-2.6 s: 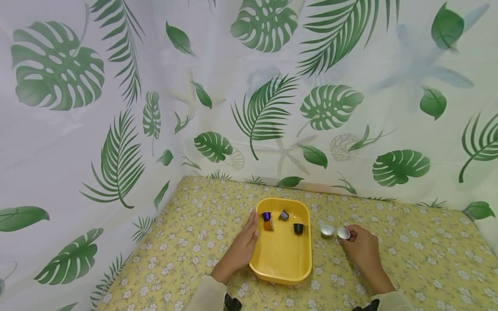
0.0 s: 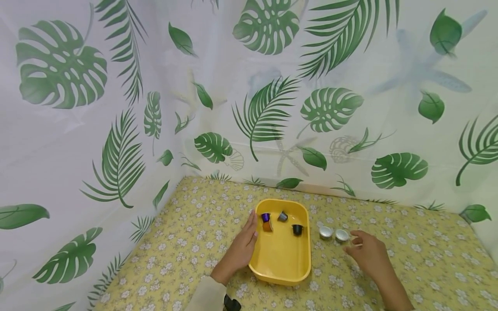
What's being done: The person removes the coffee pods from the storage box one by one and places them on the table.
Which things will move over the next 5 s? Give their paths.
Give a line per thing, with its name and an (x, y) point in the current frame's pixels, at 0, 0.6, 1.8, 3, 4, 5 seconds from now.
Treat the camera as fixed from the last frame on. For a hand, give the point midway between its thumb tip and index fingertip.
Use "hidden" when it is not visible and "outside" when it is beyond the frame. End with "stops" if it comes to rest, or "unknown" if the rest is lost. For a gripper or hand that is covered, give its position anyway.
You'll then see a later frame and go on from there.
black coffee pod: (297, 230) (297, 230) (297, 230) (297, 230) hidden (285, 231)
right hand: (346, 231) (341, 224) (314, 217) (295, 219) (290, 221) (289, 229)

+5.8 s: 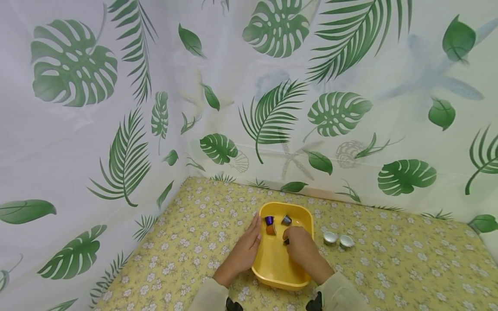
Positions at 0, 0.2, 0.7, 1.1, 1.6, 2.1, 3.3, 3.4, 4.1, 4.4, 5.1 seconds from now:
black coffee pod: (286, 241) (286, 242) (285, 243) (284, 243) (286, 241) (287, 240) (295, 237) (297, 236) (307, 240) (310, 241) (322, 241)
right hand: (292, 236) (290, 236) (289, 234) (287, 237) (288, 234) (289, 234) (296, 230) (298, 230) (307, 233) (310, 234) (322, 233)

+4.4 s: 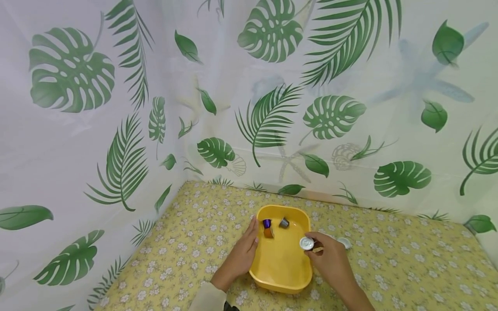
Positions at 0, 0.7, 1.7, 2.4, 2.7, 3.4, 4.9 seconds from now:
black coffee pod: (307, 244) (319, 243) (336, 242) (350, 240) (356, 240) (362, 240) (363, 245)
right hand: (307, 236) (319, 235) (333, 234) (346, 232) (350, 232) (357, 233) (358, 237)

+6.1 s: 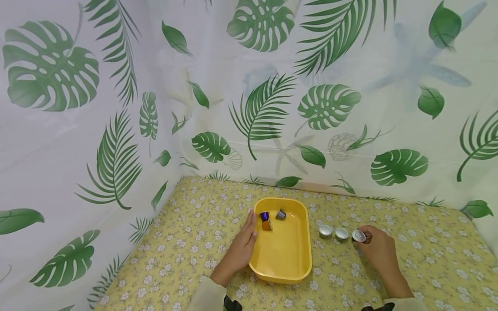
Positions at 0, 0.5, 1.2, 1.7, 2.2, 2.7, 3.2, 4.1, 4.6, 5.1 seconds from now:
right hand: (354, 230) (353, 230) (354, 230) (358, 231) (358, 224) (349, 220) (332, 217) (310, 217) (299, 216) (288, 219)

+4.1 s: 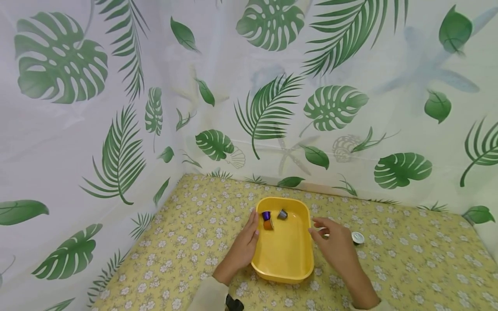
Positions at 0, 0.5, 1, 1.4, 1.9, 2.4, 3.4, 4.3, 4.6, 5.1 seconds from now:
right hand: (312, 217) (302, 217) (291, 219) (283, 221) (279, 220) (276, 220) (272, 221) (273, 218) (272, 218) (269, 222)

